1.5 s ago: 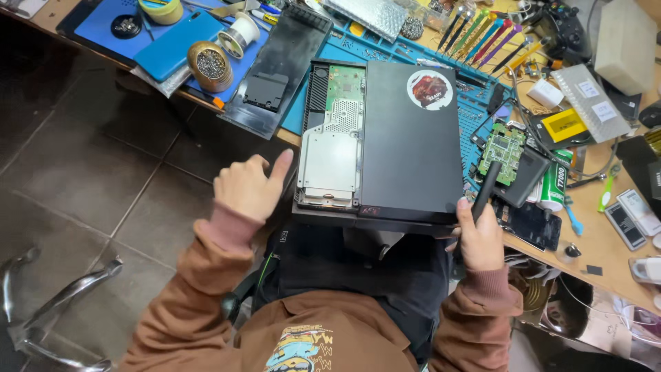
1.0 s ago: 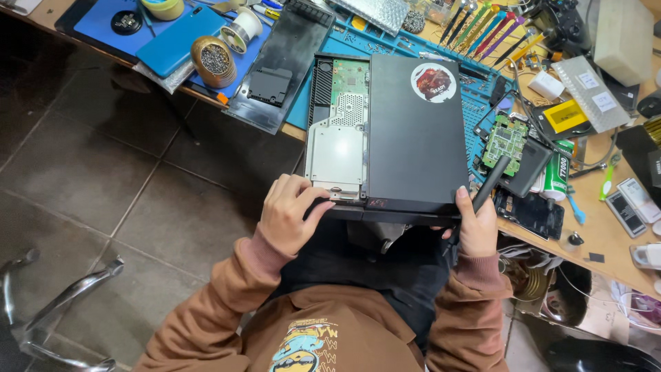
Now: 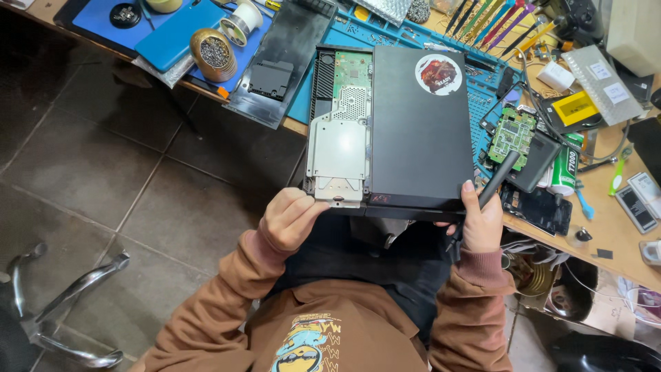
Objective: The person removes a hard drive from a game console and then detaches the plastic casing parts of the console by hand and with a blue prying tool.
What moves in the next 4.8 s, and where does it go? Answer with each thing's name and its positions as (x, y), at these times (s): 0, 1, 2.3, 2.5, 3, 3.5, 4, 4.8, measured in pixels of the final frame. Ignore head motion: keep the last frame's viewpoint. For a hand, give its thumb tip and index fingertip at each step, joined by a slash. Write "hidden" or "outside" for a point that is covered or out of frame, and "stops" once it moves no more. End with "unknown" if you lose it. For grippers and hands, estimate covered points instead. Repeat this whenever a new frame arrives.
hard drive in metal caddy: (337, 181) (319, 224) (111, 134) (111, 136) (114, 139) (125, 141) (126, 144) (61, 149)
dark gray electric screwdriver: (484, 196) (486, 193) (483, 190) (484, 189) (484, 188) (483, 191) (484, 190) (490, 183)
left hand: (325, 202)/(327, 204) (305, 263)/(303, 260) (54, 132)/(57, 134) (59, 135)/(60, 136) (66, 137)/(71, 136) (74, 138)/(75, 136) (76, 140)/(76, 138) (3, 160)/(7, 158)

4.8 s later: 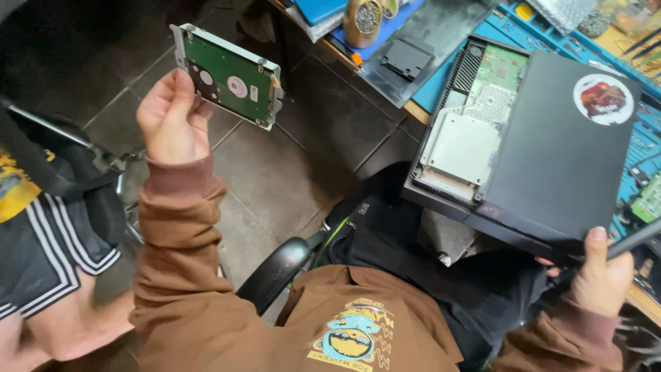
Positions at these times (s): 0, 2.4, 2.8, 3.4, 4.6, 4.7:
black game console with round sticker: (522, 146) hidden (539, 154) (520, 151) (507, 152) (510, 151)
hard drive in metal caddy: (228, 79) (224, 161) (227, 155) (325, 159) (427, 14) (433, 18)
dark gray electric screwdriver: (624, 246) hidden hidden (617, 260) (597, 254) (597, 252)
left hand: (187, 74)/(188, 73) (157, 178)/(146, 183) (175, 155)/(165, 158) (297, 140)/(292, 136) outside outside

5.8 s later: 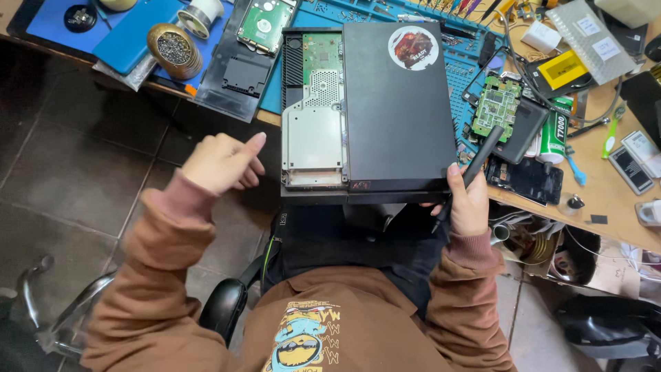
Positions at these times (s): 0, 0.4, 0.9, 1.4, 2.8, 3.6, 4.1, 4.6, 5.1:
black game console with round sticker: (369, 112) (364, 111) (365, 119) (347, 226) (354, 247) (351, 241) (348, 254) (347, 254) (355, 255)
dark gray electric screwdriver: (469, 176) (465, 170) (473, 189) (451, 297) (435, 298) (450, 301) (415, 153) (419, 134) (423, 115)
left hand: (267, 135)/(266, 169) (296, 135)/(297, 135) (297, 161)/(293, 142) (270, 301)/(266, 255) (304, 275)/(290, 259) (305, 286)/(288, 256) (301, 267)/(278, 275) (280, 243)/(270, 232) (333, 189)/(328, 180)
right hand: (454, 165)/(456, 174) (445, 157)/(450, 169) (448, 182)/(460, 188) (420, 312)/(435, 300) (400, 305)/(424, 308) (417, 302)/(440, 305) (399, 158)/(418, 152) unknown

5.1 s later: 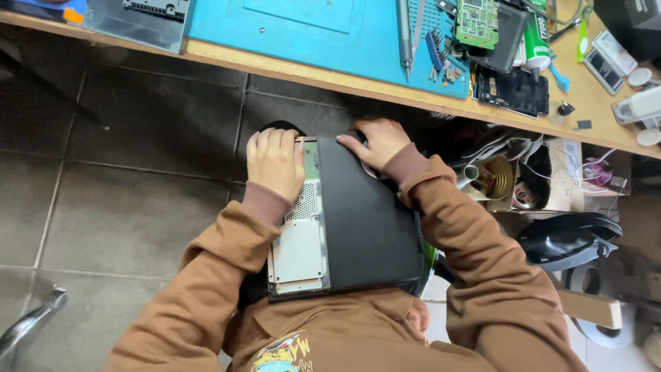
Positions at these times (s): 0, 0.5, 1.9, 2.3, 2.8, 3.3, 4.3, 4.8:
black game console with round sticker: (341, 217) (339, 213) (338, 204) (341, 204) (338, 202) stops
left hand: (303, 144)/(295, 135) (283, 138)/(282, 139) (322, 310)/(330, 306) (326, 292)/(331, 295) (315, 276)/(333, 295) (307, 273)/(324, 311) (308, 276)/(333, 301) (309, 275)/(332, 299)
right hand: (337, 138)/(355, 137) (335, 134)/(353, 136) (412, 254)/(422, 272) (407, 274)/(414, 290) (409, 269)/(417, 289) (408, 269)/(413, 287) stops

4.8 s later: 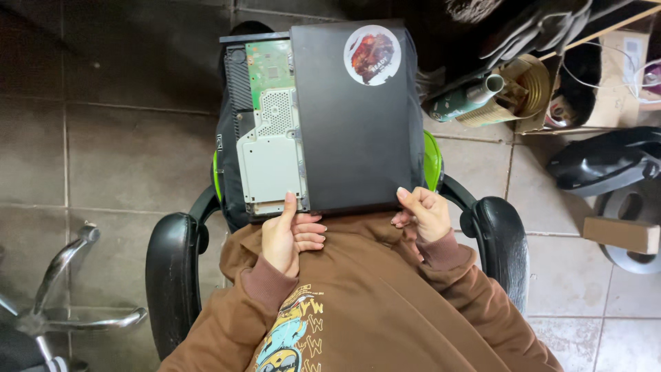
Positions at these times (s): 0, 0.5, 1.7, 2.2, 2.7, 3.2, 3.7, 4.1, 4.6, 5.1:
black game console with round sticker: (320, 119) (323, 121) (325, 124) (323, 125) (334, 121) (365, 150) (335, 128) (325, 139) (316, 135) (319, 149)
left hand: (290, 193)/(318, 218) (291, 199)/(319, 223) (296, 200)/(328, 223) (297, 200)/(325, 226) (297, 194)/(331, 218) (306, 205)/(314, 222) (281, 134)/(260, 141) (275, 140)/(239, 141) (320, 146)/(302, 109) (319, 170)/(305, 134)
right hand: (401, 189)/(404, 208) (387, 201)/(373, 214) (390, 200)/(382, 215) (407, 189)/(409, 216) (343, 43)/(374, 26) (417, 84)/(444, 96) (416, 112)/(439, 132) (397, 139)/(402, 140) (324, 144)/(326, 106) (325, 166)/(328, 130)

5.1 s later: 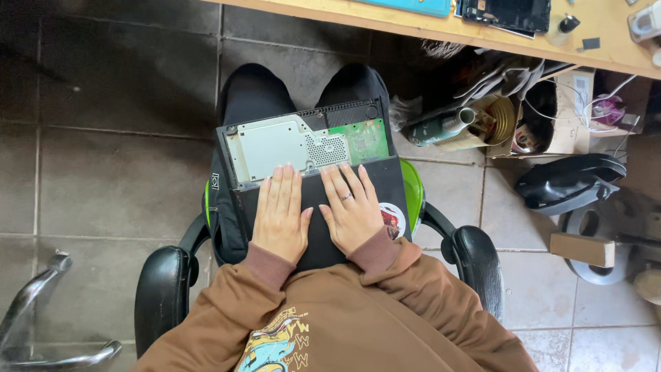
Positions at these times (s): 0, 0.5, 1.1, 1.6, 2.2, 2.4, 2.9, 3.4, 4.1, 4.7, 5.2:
black game console with round sticker: (313, 186) (314, 179) (315, 181) (328, 180) (327, 178) (329, 177) (331, 173) (327, 174) stops
left hand: (313, 205)/(299, 172) (260, 249)/(246, 234) (375, 158)/(381, 137) (390, 146)/(397, 141) (391, 147)/(399, 140) (391, 146)/(400, 139) (384, 131)/(401, 118) (380, 136)/(397, 127) (378, 136)/(397, 126) stops
right hand: (319, 203)/(321, 169) (394, 214)/(405, 207) (377, 182)/(396, 173) (376, 183)/(393, 173) (377, 189)/(376, 175) (378, 190)/(377, 175) (374, 169)/(402, 164) (371, 174)/(398, 170) stops

